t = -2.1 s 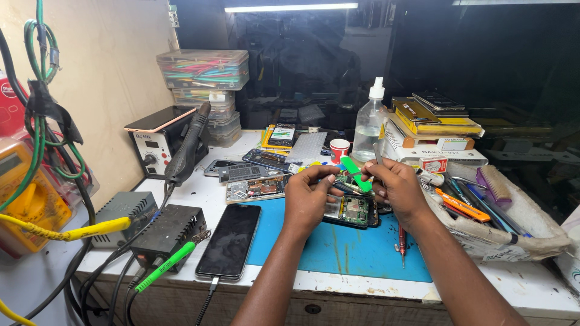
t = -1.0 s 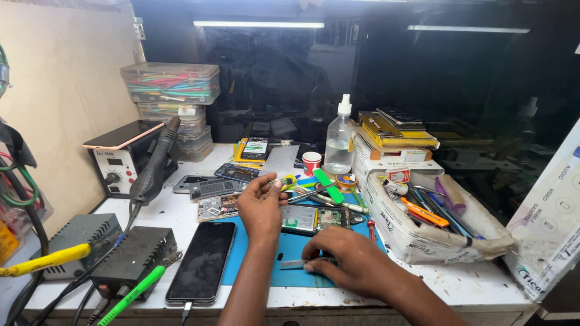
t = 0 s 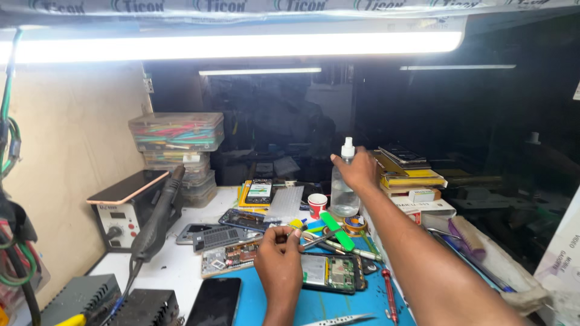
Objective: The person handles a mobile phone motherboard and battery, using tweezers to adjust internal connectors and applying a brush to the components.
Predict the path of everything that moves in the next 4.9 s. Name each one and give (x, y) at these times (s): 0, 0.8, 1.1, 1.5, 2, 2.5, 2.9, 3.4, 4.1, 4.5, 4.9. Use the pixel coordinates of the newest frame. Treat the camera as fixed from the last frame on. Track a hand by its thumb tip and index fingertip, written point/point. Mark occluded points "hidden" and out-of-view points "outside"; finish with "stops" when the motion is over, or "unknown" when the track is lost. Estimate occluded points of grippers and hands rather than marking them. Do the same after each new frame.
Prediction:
small green circuit board: (292, 235) (319, 243) (316, 242) (318, 240) (318, 241) (316, 240) (275, 222) (276, 225) (272, 221) (281, 221) (282, 219)
clear spray bottle: (345, 183) (382, 295) (373, 312) (374, 308) (375, 307) (376, 303) (362, 198) (341, 173) (348, 175) stops
white and green toothbrush: (355, 251) (355, 251) (355, 251) (355, 251) (355, 251) (355, 251) (355, 251) (355, 251) (355, 251) (339, 227) (325, 207)
left hand: (297, 233)/(292, 234) (316, 247)/(314, 229) (316, 245)/(320, 240) (314, 243)/(320, 238) (313, 241)/(318, 237) (314, 241)/(317, 233) (277, 225)/(277, 216) (281, 226)/(279, 223) (273, 221)/(276, 220) (282, 223)/(284, 219) (283, 220)/(285, 216)
right hand: (334, 158)/(354, 152) (337, 249)/(329, 212) (321, 262)/(318, 232) (325, 263)/(319, 227) (325, 265)/(321, 235) (322, 263)/(320, 231) (351, 159)/(361, 144) (328, 145)/(347, 132) (310, 205)/(309, 201) (308, 229)/(314, 227) (309, 183)/(313, 184)

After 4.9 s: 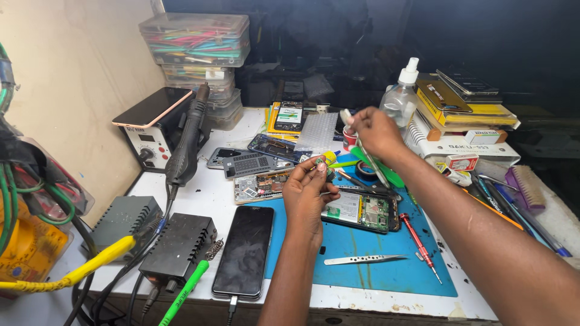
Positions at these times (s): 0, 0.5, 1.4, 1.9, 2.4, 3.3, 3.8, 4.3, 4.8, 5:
small green circuit board: (322, 163) (332, 163) (348, 180) (350, 186) (340, 185) (342, 193) (345, 194) (350, 190) (351, 187) (353, 192)
white and green toothbrush: (364, 149) (400, 162) (387, 207) (389, 207) (393, 205) (388, 216) (392, 214) (390, 208) (392, 208) (413, 207)
left hand: (324, 165)/(324, 159) (333, 165)/(334, 158) (347, 181)/(347, 175) (349, 185)/(348, 183) (335, 179)/(338, 177) (342, 191)/(347, 175) (345, 196)/(352, 179) (352, 192)/(356, 184) (351, 189)/(356, 182) (353, 194)/(353, 176)
right hand: (351, 122)/(353, 123) (385, 150)/(387, 140) (368, 197)/(368, 185) (369, 199)/(368, 188) (376, 194)/(375, 185) (376, 210)/(363, 204) (383, 210)/(368, 201) (380, 202)/(372, 197) (377, 196)/(374, 189) (386, 191)/(385, 180)

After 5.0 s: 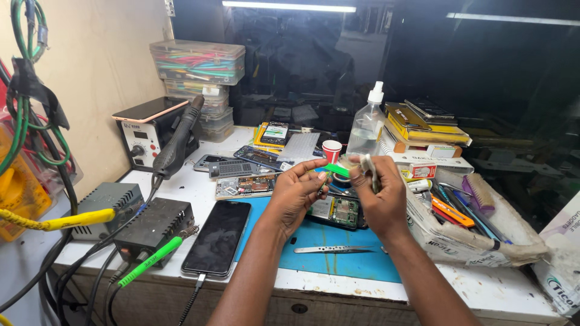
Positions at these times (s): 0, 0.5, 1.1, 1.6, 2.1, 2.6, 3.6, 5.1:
small green circuit board: (326, 176) (337, 179) (310, 168) (302, 162) (323, 181) (321, 178) (317, 169) (307, 154)
white and green toothbrush: (373, 179) (367, 181) (355, 192) (352, 195) (357, 192) (356, 192) (359, 183) (336, 185)
left hand: (326, 175)/(327, 163) (332, 178)/(339, 179) (309, 164)/(313, 163) (304, 161)/(307, 162) (323, 182)/(328, 178) (321, 176)/(327, 173) (314, 168)/(319, 165) (304, 155)/(307, 149)
right hand: (352, 169)/(352, 162) (344, 174)/(341, 169) (336, 189)/(331, 179) (333, 195)/(326, 183) (342, 186)/(336, 181) (342, 189)/(335, 181) (345, 178)/(343, 170) (336, 194)/(324, 167)

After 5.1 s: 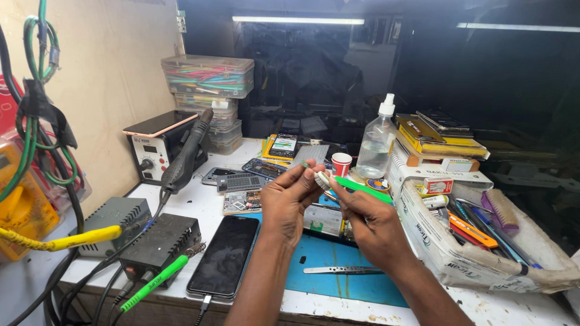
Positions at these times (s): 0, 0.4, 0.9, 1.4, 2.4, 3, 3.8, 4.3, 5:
small green circuit board: (314, 169) (324, 181) (328, 180) (334, 189) (301, 182) (317, 181) (315, 178) (321, 177) (298, 169)
white and green toothbrush: (344, 201) (353, 196) (367, 196) (362, 201) (330, 205) (336, 193) (338, 193) (342, 190) (352, 189)
left hand: (311, 171)/(314, 163) (327, 182)/(327, 176) (317, 181)/(317, 175) (331, 189)/(338, 182) (300, 180)/(301, 174) (312, 178)/(313, 172) (314, 174)/(315, 167) (323, 178)/(322, 170) (293, 170)/(302, 159)
right hand: (344, 210)/(332, 183) (352, 209)/(341, 199) (342, 198)/(347, 190) (347, 194)/(341, 204) (334, 213)/(324, 188) (337, 211)/(329, 184) (342, 208)/(334, 180) (340, 207)/(332, 180) (351, 198)/(348, 171)

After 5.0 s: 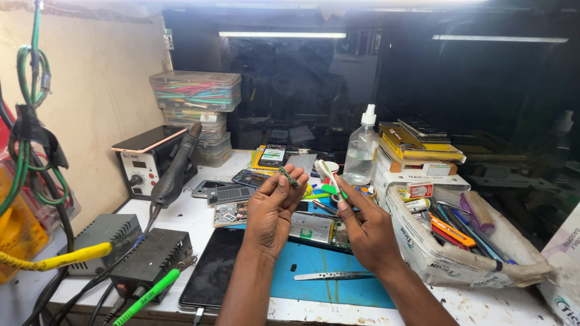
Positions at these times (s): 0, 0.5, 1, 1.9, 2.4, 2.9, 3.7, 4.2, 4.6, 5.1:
small green circuit board: (288, 177) (323, 199) (313, 200) (295, 196) (284, 167) (282, 169) (274, 173) stops
clear spray bottle: (362, 150) (362, 150) (362, 150) (362, 150) (361, 150) (374, 146) (447, 205) (437, 261) (407, 242) (403, 233)
white and green toothbrush: (341, 195) (345, 205) (333, 218) (383, 189) (383, 106) (402, 104) (500, 145) (467, 220) (439, 199) (465, 167)
red precision screwdriver: hidden hidden hidden hidden (385, 259) (385, 259) (385, 259) (385, 259) (365, 249) (361, 252)
left hand: (284, 179)/(291, 168) (321, 194)/(326, 195) (323, 200)/(328, 200) (288, 185)/(293, 188) (289, 162)/(288, 164) (288, 165)/(286, 166) (282, 168)/(279, 170) stops
right hand: (340, 204)/(336, 178) (330, 216)/(336, 204) (330, 221)/(330, 207) (372, 196)/(368, 188) (358, 119)/(380, 114) (374, 120)/(390, 121) (454, 165)/(468, 173) (428, 227)/(449, 218) (405, 209)/(416, 212) (445, 165)/(439, 153)

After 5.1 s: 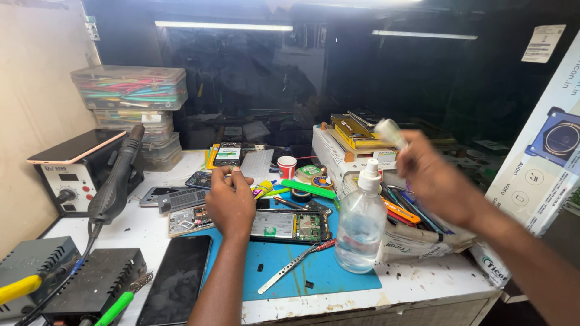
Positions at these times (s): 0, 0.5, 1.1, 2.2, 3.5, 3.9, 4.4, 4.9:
small green circuit board: (228, 175) (227, 174) (229, 175) (236, 178) hidden hidden hidden (270, 174)
clear spray bottle: (362, 222) (362, 222) (362, 222) (362, 222) (216, 109) (116, 186) (117, 201) (117, 201)
white and green toothbrush: (410, 152) (393, 123) (390, 152) (393, 150) (276, 39) (136, 135) (162, 122) (314, 139)
left hand: (237, 169)/(234, 171) (235, 171)/(231, 173) (237, 171)/(233, 173) (243, 174)/(240, 175) (247, 172)/(243, 173) (264, 182)/(253, 183) (260, 170)/(258, 170) (267, 167)/(274, 169)
right hand: (392, 153)/(386, 141) (375, 117)/(362, 129) (357, 149)/(360, 151) (362, 153)/(350, 153) (215, 81)/(233, 63) (97, 158)/(118, 149) (115, 120)/(140, 113) (293, 128)/(284, 137)

